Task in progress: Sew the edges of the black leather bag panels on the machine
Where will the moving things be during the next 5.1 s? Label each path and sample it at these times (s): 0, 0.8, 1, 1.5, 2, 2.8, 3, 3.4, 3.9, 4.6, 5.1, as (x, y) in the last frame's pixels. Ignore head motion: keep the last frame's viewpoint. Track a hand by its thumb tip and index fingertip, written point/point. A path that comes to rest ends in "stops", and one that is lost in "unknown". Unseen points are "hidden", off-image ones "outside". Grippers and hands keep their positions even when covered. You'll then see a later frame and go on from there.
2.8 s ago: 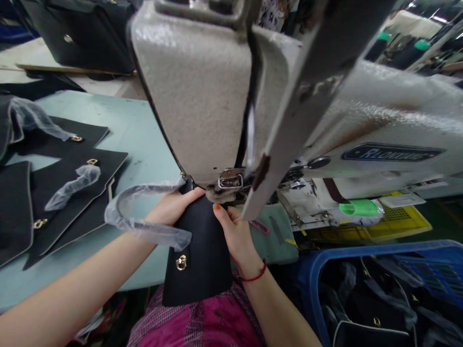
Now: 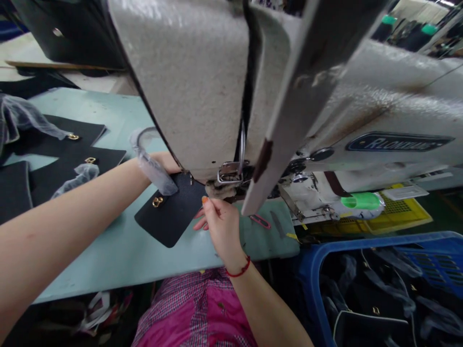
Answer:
black leather panel with wrapped handle: (177, 193) (192, 203) (196, 206) (195, 203) (199, 203) (200, 199) (199, 199) (197, 205) (201, 210) (200, 208) (201, 202)
right hand: (204, 199)/(197, 218) (213, 204)/(216, 221) (215, 203)/(221, 221) (213, 205)/(220, 223) (212, 206)/(218, 223) (213, 201)/(223, 220) (213, 202)/(219, 220) (230, 205)/(233, 215) (235, 198)/(238, 206) (234, 197)/(236, 205) (227, 203)/(224, 211)

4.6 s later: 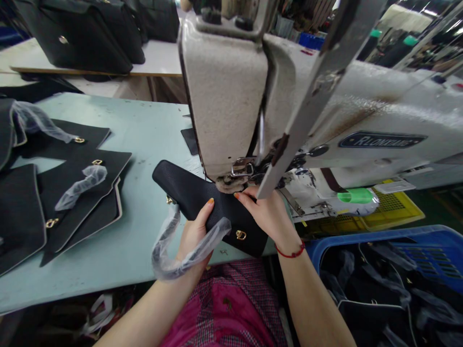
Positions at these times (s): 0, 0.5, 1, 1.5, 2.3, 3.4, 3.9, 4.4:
black leather panel with wrapped handle: (206, 205) (207, 199) (200, 188) (202, 202) (201, 200) (194, 191) (187, 185) (186, 185)
left hand: (213, 202)/(215, 198) (210, 188)/(212, 182) (210, 164)/(209, 153) (163, 228)/(186, 211) (211, 223)/(209, 237) (215, 201)/(214, 214) (215, 193)/(209, 204) (214, 191)/(207, 202)
right hand: (239, 194)/(240, 202) (232, 200)/(229, 208) (225, 210)/(219, 220) (224, 222)/(213, 223) (225, 224)/(220, 238) (225, 204)/(222, 217) (222, 228)/(217, 234) (220, 231)/(216, 236)

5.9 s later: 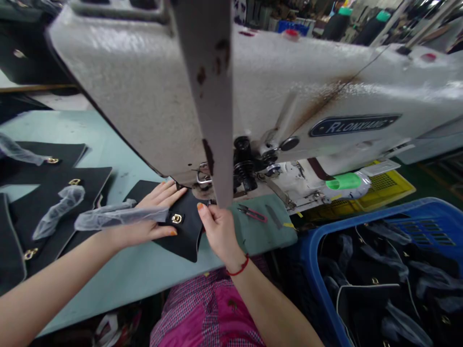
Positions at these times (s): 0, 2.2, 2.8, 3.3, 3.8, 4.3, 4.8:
black leather panel with wrapped handle: (170, 214) (150, 231) (139, 219) stops
right hand: (200, 206)/(211, 226) (214, 214)/(218, 237) (207, 198)/(208, 222) (207, 195)/(201, 211) (217, 201)/(211, 212) (212, 201)/(204, 209) (217, 204)/(210, 198)

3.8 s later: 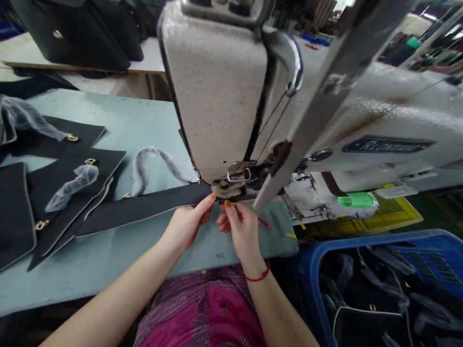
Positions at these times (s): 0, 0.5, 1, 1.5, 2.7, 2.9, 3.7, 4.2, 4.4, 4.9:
left hand: (216, 198)/(202, 214) (213, 195)/(205, 211) (215, 197)/(213, 209) (222, 201)/(222, 206) (219, 200)/(220, 202) (218, 201)/(217, 207) (217, 202)/(215, 211) (216, 197)/(210, 205) (214, 198)/(209, 210) (213, 198)/(207, 212)
right hand: (227, 201)/(218, 211) (222, 200)/(213, 207) (226, 203)/(220, 197) (229, 198)/(225, 196) (225, 199)/(218, 193) (224, 200)/(217, 194) (224, 204)/(222, 199) (223, 205)/(220, 197) (223, 204)/(219, 198) (225, 207)/(217, 208)

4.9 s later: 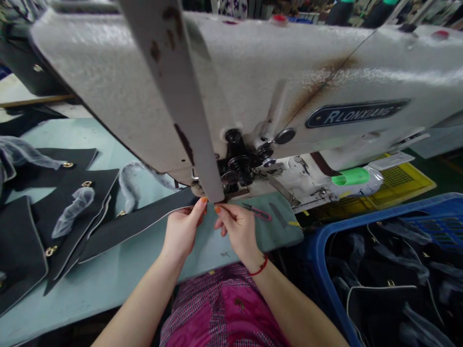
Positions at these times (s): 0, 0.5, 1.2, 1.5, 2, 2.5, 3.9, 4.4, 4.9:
black leather panel with wrapped handle: (137, 222) (139, 223) (140, 224) (137, 225) (143, 217) (143, 215) (149, 252) (163, 272) (221, 280)
left hand: (205, 200)/(203, 214) (207, 200)/(201, 214) (206, 200)/(198, 209) (207, 199)/(200, 210) (207, 198)/(208, 206) (206, 195)/(206, 204) unknown
right hand: (218, 206)/(212, 208) (210, 200)/(204, 211) (210, 198)/(205, 212) (211, 199)/(208, 212) (216, 213)/(213, 219) (209, 228)/(208, 234) (196, 200)/(200, 220) (199, 204)/(209, 224) (208, 206)/(225, 219)

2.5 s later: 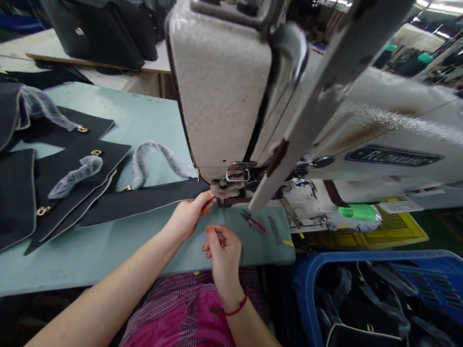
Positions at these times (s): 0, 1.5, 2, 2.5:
black leather panel with wrapped handle: (148, 199) (146, 237) (155, 262) (212, 285)
right hand: (208, 227)/(205, 233) (203, 196)/(201, 217) (205, 201)/(209, 223) (214, 206)/(227, 222)

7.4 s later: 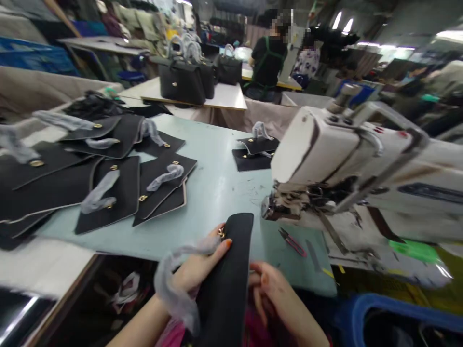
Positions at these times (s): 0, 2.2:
black leather panel with wrapped handle: (226, 284) (269, 180)
black leather panel with wrapped handle: (165, 180) (255, 253)
right hand: (257, 266)/(238, 269) (289, 262)/(274, 254)

